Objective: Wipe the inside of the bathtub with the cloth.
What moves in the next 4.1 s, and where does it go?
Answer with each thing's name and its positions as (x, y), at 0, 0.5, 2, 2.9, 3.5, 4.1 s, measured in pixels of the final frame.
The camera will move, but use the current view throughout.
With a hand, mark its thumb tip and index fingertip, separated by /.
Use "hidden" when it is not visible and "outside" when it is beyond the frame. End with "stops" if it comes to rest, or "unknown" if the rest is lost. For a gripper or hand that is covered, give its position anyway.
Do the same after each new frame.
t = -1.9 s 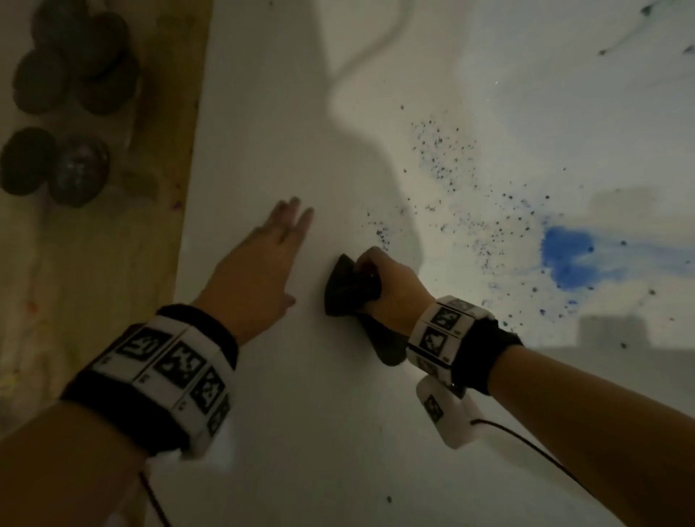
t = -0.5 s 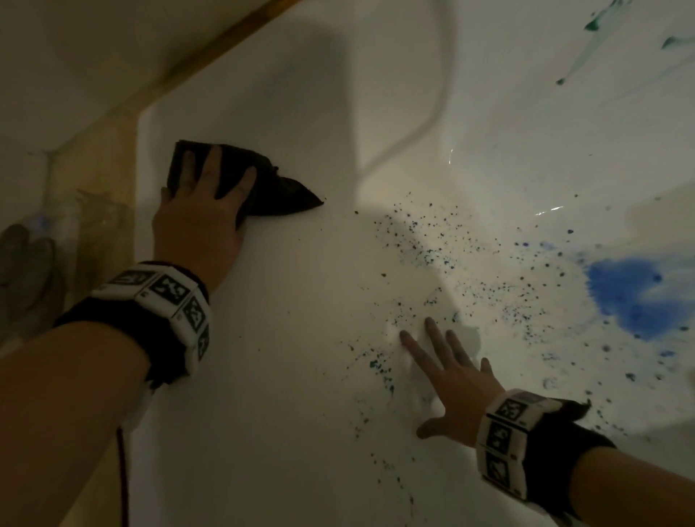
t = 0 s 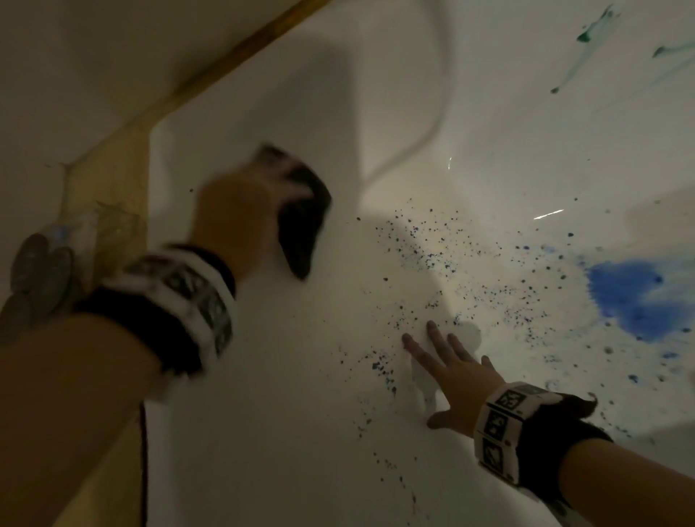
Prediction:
dark cleaning cloth: (298, 206) (315, 223) (316, 225) (352, 435) (351, 470) outside
left hand: (287, 191)/(304, 176) (318, 239)/(340, 201) (309, 250)/(331, 212) outside/(358, 445) (362, 515)/(378, 437) outside
right hand: (427, 426)/(404, 333) (436, 417)/(403, 334) (458, 400)/(404, 335) (454, 517)/(421, 404) outside/(473, 482) outside

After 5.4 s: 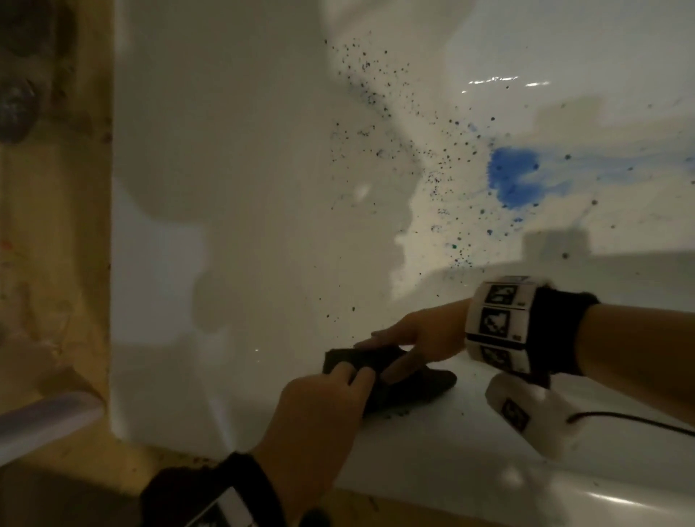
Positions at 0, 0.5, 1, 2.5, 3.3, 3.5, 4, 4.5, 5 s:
dark cleaning cloth: (386, 380) (342, 360) (363, 258) (391, 406) (445, 343) (384, 413) (373, 346) (369, 331) (306, 335)
left hand: (355, 453)/(366, 404) (315, 352)/(315, 337) (360, 314)/(343, 288) (246, 352)/(253, 277) (252, 350)/(257, 271) (254, 351)/(260, 271) (256, 351)/(262, 269) (254, 325)/(250, 228) (256, 322)/(250, 224)
right hand: (377, 378)/(349, 342) (333, 370)/(313, 337) (340, 236)/(352, 245) (394, 417)/(341, 377) (431, 352)/(395, 324) (388, 424)/(345, 396) (363, 352)/(342, 327) (369, 339)/(353, 319) (305, 337)/(284, 309)

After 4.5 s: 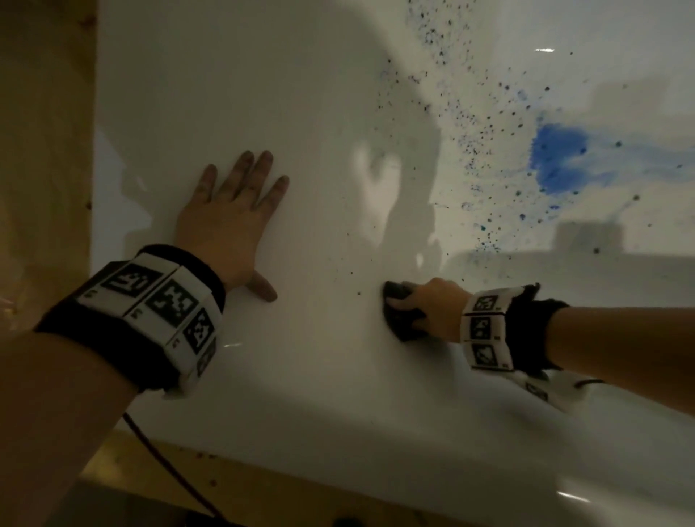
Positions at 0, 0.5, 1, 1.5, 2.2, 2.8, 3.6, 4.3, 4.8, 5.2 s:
dark cleaning cloth: (404, 312) (339, 312) (331, 285) (386, 186) (344, 94) (415, 104) outside outside (460, 49) outside
left hand: (278, 296)/(282, 172) (280, 292)/(283, 166) (277, 242)/(281, 136) (270, 215)/(285, 104) (291, 75)/outside (326, 7)/outside (329, 13)/outside (331, 12)/outside (336, 19)/outside (347, 24)/outside
right hand: (405, 321)/(384, 297) (337, 314)/(313, 279) (331, 291)/(319, 253) (384, 181)/(387, 155) (345, 108)/(345, 60) (415, 101)/(428, 77) (339, 26)/outside outside (469, 23)/(473, 11) outside

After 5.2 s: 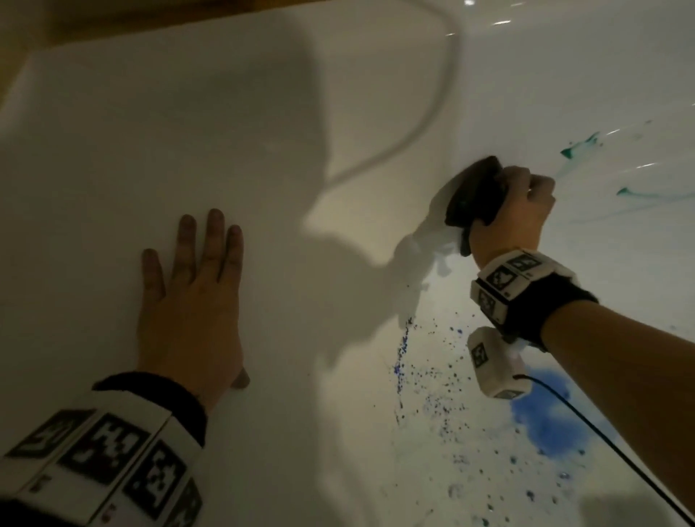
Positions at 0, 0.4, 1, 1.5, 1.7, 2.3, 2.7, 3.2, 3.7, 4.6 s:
dark cleaning cloth: (477, 199) (318, 324) outside outside outside (406, 309) (389, 205) (401, 317) (418, 241) (492, 268)
left hand: (253, 376)/(224, 224) (254, 370)/(223, 220) (274, 466)/(255, 336) outside outside (410, 313)/(393, 290) (393, 237)/(404, 193) (411, 349)/(432, 316) (424, 268)/(433, 256) (464, 282)/(485, 281)
right hand: (491, 223)/(500, 176) (317, 382)/(294, 332) (459, 526)/(428, 496) outside outside outside/(579, 425) (522, 462)/(494, 406) (526, 474)/(486, 406) stops

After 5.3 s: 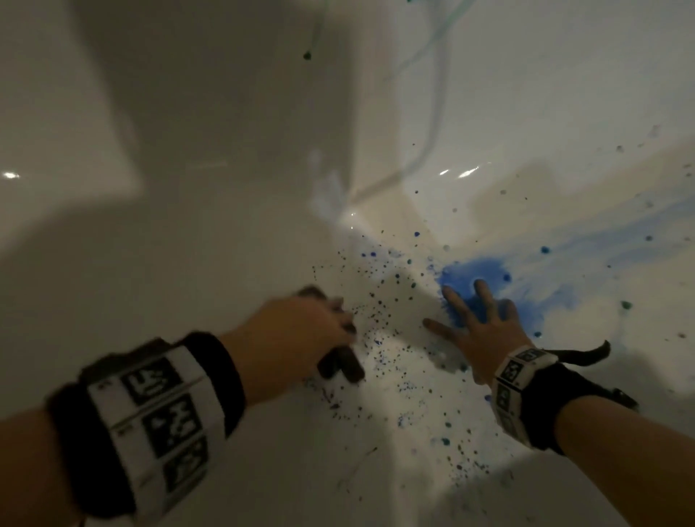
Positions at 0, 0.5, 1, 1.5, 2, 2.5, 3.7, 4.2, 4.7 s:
dark cleaning cloth: (331, 337) (290, 337) (250, 341) outside outside outside (185, 490) outside outside
left hand: (333, 339)/(371, 321) (310, 395)/(322, 349) (242, 429)/(277, 370) outside outside outside outside/(232, 492) outside outside
right hand: (473, 368)/(426, 317) (477, 370)/(427, 322) (505, 469)/(459, 396) outside/(498, 447) outside outside outside outside outside

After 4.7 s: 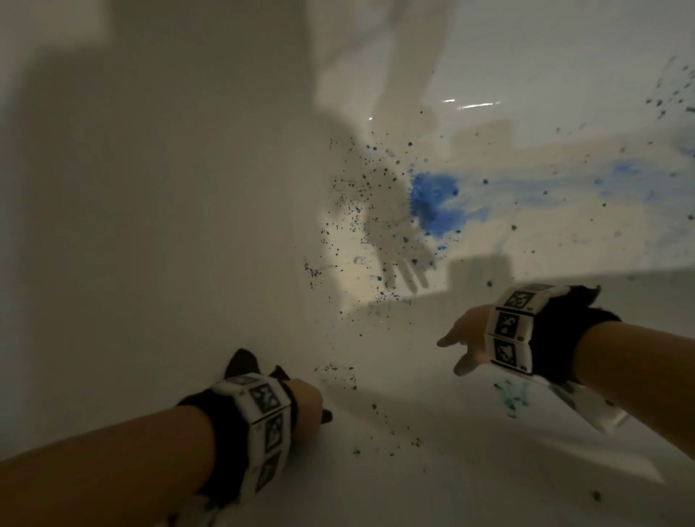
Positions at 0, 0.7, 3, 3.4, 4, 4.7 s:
dark cleaning cloth: (261, 377) (320, 278) hidden (339, 404) (313, 484) (357, 346)
left hand: (330, 405)/(318, 389) (305, 282)/(317, 269) unknown
right hand: (450, 370)/(437, 336) (412, 312)/(403, 230) unknown

